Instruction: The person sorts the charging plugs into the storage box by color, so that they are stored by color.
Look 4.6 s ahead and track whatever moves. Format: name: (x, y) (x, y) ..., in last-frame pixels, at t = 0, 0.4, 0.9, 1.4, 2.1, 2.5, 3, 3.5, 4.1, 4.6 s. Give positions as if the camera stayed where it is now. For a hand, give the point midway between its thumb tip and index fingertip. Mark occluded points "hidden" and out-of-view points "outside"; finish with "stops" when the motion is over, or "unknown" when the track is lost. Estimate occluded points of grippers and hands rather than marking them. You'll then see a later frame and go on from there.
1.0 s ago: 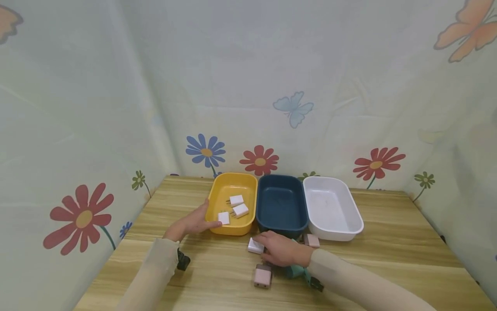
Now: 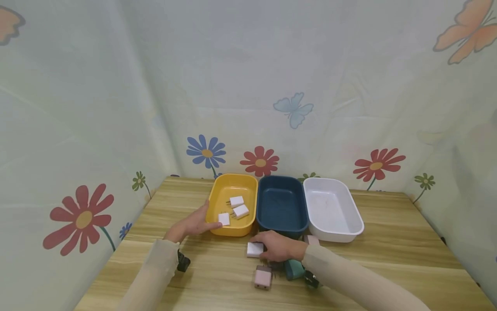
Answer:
white charging plug: (255, 250) (254, 250) (253, 251) (248, 251) (248, 237) (252, 227) (251, 220) (248, 217) (244, 214) (242, 215)
right hand: (249, 246) (249, 246) (248, 248) (243, 249) (244, 235) (248, 225) (246, 219) (243, 215) (239, 212) (238, 214)

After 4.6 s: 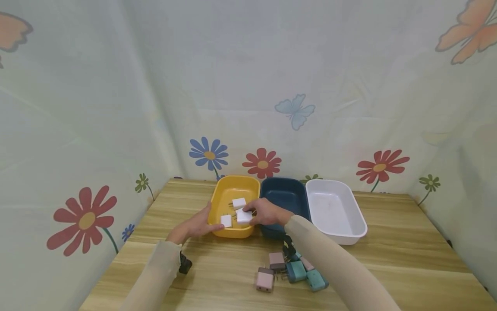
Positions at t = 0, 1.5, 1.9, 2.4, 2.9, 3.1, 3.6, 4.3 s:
left hand: (216, 209) (216, 209) (239, 212) (255, 211) unknown
right hand: (240, 215) (269, 210) (286, 216) (304, 233) (306, 243) stops

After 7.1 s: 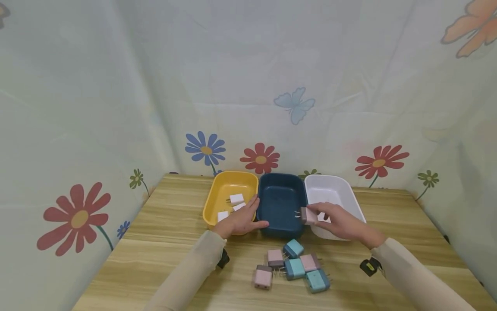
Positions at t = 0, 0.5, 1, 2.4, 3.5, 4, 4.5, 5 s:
pink charging plug: (309, 215) (301, 206) (297, 203) (293, 193) (290, 204) stops
right hand: (303, 216) (296, 205) (291, 202) (287, 192) (296, 195) (296, 208) (299, 233) (302, 254)

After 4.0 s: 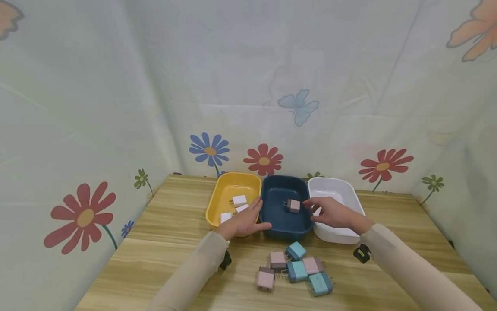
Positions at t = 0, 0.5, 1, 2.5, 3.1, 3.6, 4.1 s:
pink charging plug: (312, 265) (312, 265) (312, 265) (312, 263) (313, 262) (312, 255) (307, 241)
right hand: (299, 210) (302, 235) (305, 256) (304, 259) (304, 258) (304, 253) (301, 240)

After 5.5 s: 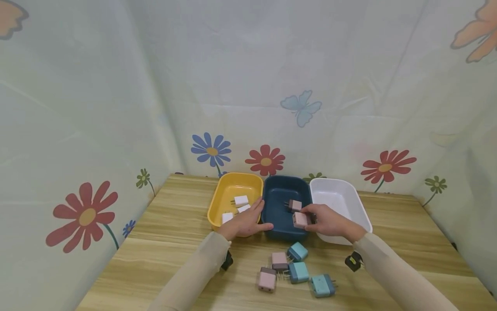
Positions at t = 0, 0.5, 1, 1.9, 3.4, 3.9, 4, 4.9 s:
pink charging plug: (301, 220) (300, 219) (298, 214) (296, 211) (294, 218) stops
right hand: (296, 218) (295, 217) (292, 214) (289, 210) (293, 220) (285, 238) (283, 242) (272, 253)

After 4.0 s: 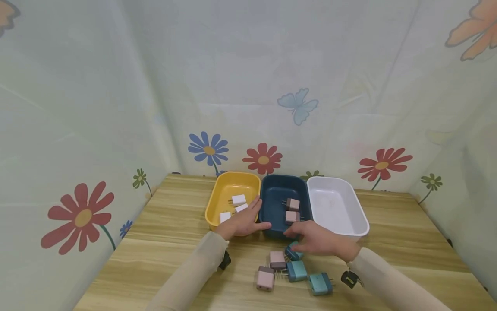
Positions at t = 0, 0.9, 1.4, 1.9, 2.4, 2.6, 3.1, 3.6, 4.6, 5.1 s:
pink charging plug: (277, 259) (277, 259) (277, 259) (277, 258) (276, 256) (276, 254) (281, 252) (288, 246) (295, 220) (293, 212)
right hand: (282, 241) (271, 252) (269, 255) (269, 258) (268, 253) (268, 253) (272, 251) (280, 246) (288, 219) (286, 212)

